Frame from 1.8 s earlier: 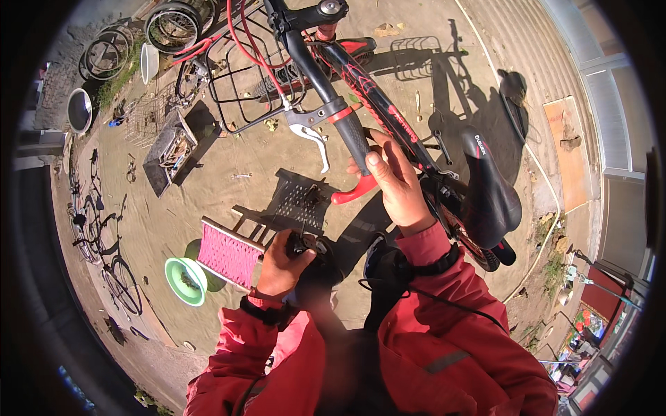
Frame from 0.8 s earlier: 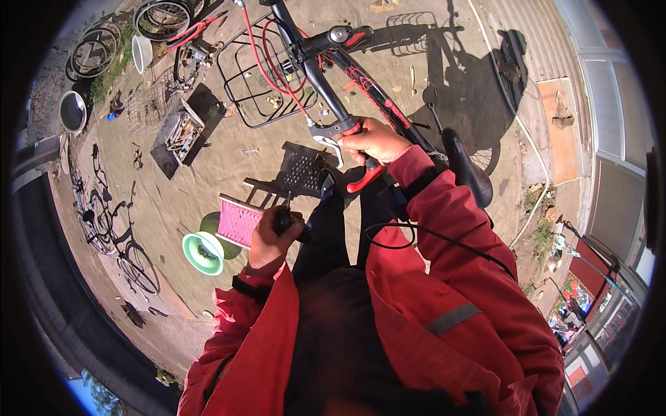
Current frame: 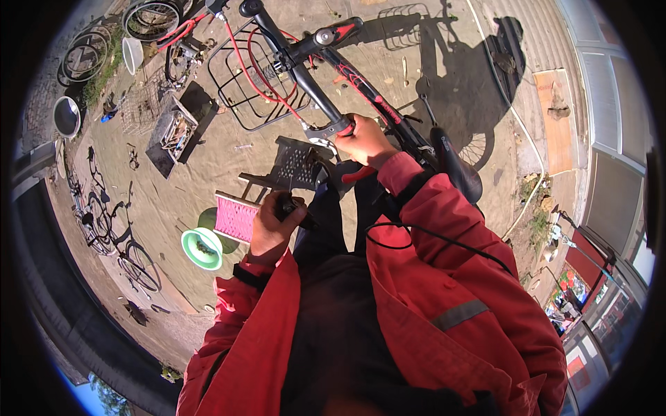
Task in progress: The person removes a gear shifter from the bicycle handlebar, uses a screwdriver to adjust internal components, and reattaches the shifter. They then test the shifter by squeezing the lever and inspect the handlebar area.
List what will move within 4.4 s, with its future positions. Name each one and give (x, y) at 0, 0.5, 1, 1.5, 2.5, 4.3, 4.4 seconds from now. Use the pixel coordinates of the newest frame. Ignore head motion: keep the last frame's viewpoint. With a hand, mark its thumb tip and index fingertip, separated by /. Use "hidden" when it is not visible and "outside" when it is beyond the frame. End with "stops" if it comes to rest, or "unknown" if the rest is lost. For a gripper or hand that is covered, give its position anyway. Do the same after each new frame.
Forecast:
black folding hex key set: (287, 207) (305, 201) (338, 191) (343, 194) (337, 199) (371, 179) (370, 179)
left hand: (302, 209)/(293, 197) (317, 206)/(310, 194) (337, 179)/(340, 174) (337, 180)/(339, 178) (329, 185)/(333, 181) (365, 201)/(350, 168) (368, 205)/(351, 168)
right hand: (335, 139)/(339, 134) (345, 150)/(343, 145) (338, 148)/(338, 147) (339, 145)/(339, 147) (364, 133)/(352, 148) (382, 188)/(373, 165) (381, 188)/(373, 165)

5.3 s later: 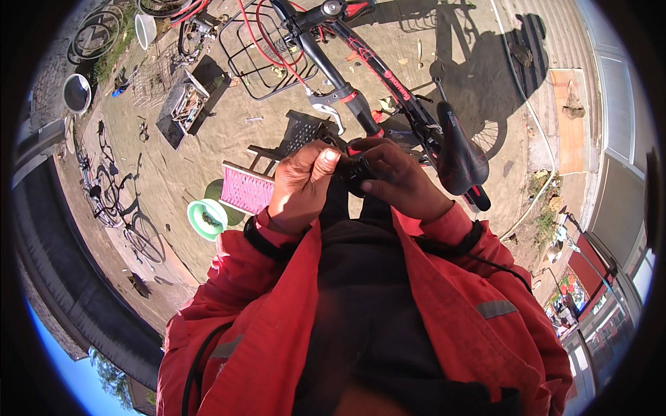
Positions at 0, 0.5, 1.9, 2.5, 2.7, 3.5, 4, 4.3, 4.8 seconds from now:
black folding hex key set: (355, 172) (358, 173) (366, 172) (374, 163) (374, 155) (368, 159) (363, 172) stops
left hand: (333, 152)/(346, 160) (329, 144)/(342, 159) (337, 145)/(354, 148) (336, 148)/(344, 129) (345, 159)/(346, 131) (359, 158)/(353, 137) (340, 144)/(330, 135) (335, 139)/(328, 129) (333, 137)/(326, 128)
right hand: (364, 184)/(362, 160) (361, 190)/(354, 167) (370, 185)/(366, 161) (372, 171)/(365, 149) (374, 163)/(366, 139) (377, 143)/(357, 126) (365, 155)/(347, 137) (362, 151)/(345, 134) (365, 147)/(351, 145)

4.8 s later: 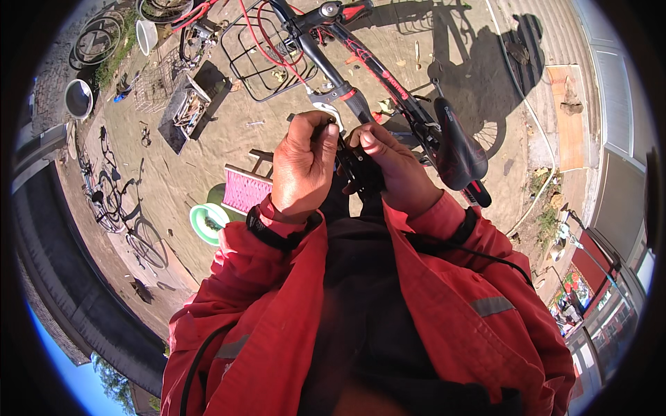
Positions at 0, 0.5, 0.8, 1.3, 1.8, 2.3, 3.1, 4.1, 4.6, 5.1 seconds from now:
black folding hex key set: (361, 166) (358, 162) (356, 159) (357, 159) (360, 160) (363, 162) (377, 149) (388, 128) (388, 107) (383, 103)
left hand: (333, 131)/(327, 122) (330, 130)/(327, 122) (329, 129)/(326, 122) (336, 133)/(324, 126) (344, 139)/(336, 130) (354, 151)/(350, 142) (361, 156)/(365, 145) (362, 142)/(373, 148) (344, 157)/(352, 157) (341, 160)/(346, 159)
right hand: (364, 140)/(351, 139) (354, 164)/(343, 136) (355, 162)/(343, 135) (354, 146)/(347, 141) (354, 137)/(345, 128) (357, 144)/(349, 138) (379, 138)/(369, 126) (379, 141)/(379, 108) (387, 117)/(381, 86) (384, 111)/(373, 85)

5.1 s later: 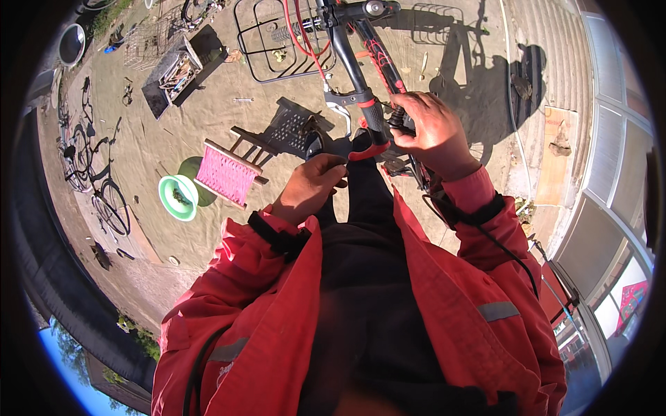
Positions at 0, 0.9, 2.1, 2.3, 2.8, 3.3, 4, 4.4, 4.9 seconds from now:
black folding hex key set: (401, 120) (398, 117) (402, 146) (403, 148) (394, 140) (389, 137) (388, 127) (389, 130) (363, 139)
left hand: (342, 167)/(344, 165) (336, 167)/(340, 164) (354, 95)/(363, 92) (356, 96)/(370, 92) (354, 103)/(370, 96) stops
right hand: (399, 128)/(396, 99) (398, 127)/(390, 98) (392, 152)/(407, 124) (395, 152)/(410, 128) (384, 143)/(402, 117) (381, 142)/(396, 115) (391, 136)/(384, 102) (381, 138)/(392, 108) (373, 115)/(375, 119)

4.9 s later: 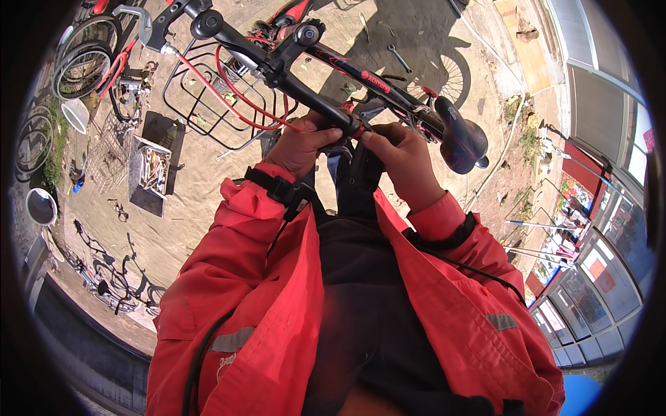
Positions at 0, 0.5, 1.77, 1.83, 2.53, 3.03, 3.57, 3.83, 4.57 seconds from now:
black folding hex key set: (367, 163) (392, 152) (380, 149) (378, 148) (383, 150) (388, 150) (386, 149) (382, 148) (385, 142)
right hand: (365, 139)/(366, 134) (379, 159)/(383, 132) (379, 158)/(375, 138) (374, 158)/(375, 137) (366, 150)/(375, 137) (384, 159)/(379, 134) (388, 159)/(379, 133) (386, 150)/(375, 135) (390, 153)/(378, 130)

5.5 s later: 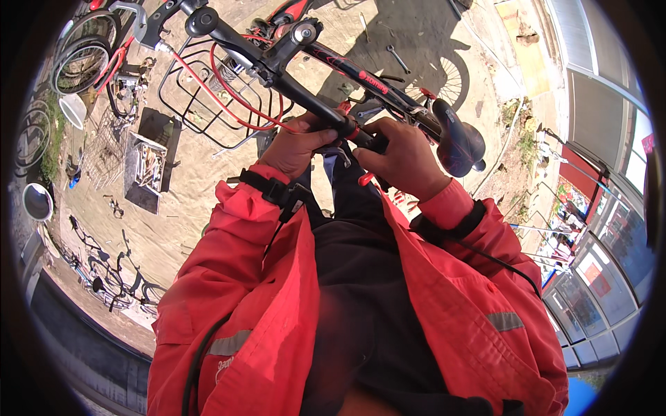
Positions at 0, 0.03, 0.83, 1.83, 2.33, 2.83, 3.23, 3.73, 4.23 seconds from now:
right hand: (362, 157)/(370, 138) (359, 156)/(369, 138) (372, 162)/(373, 135) (386, 156)/(372, 134) (388, 153)/(373, 133) (385, 156)/(374, 133) stops

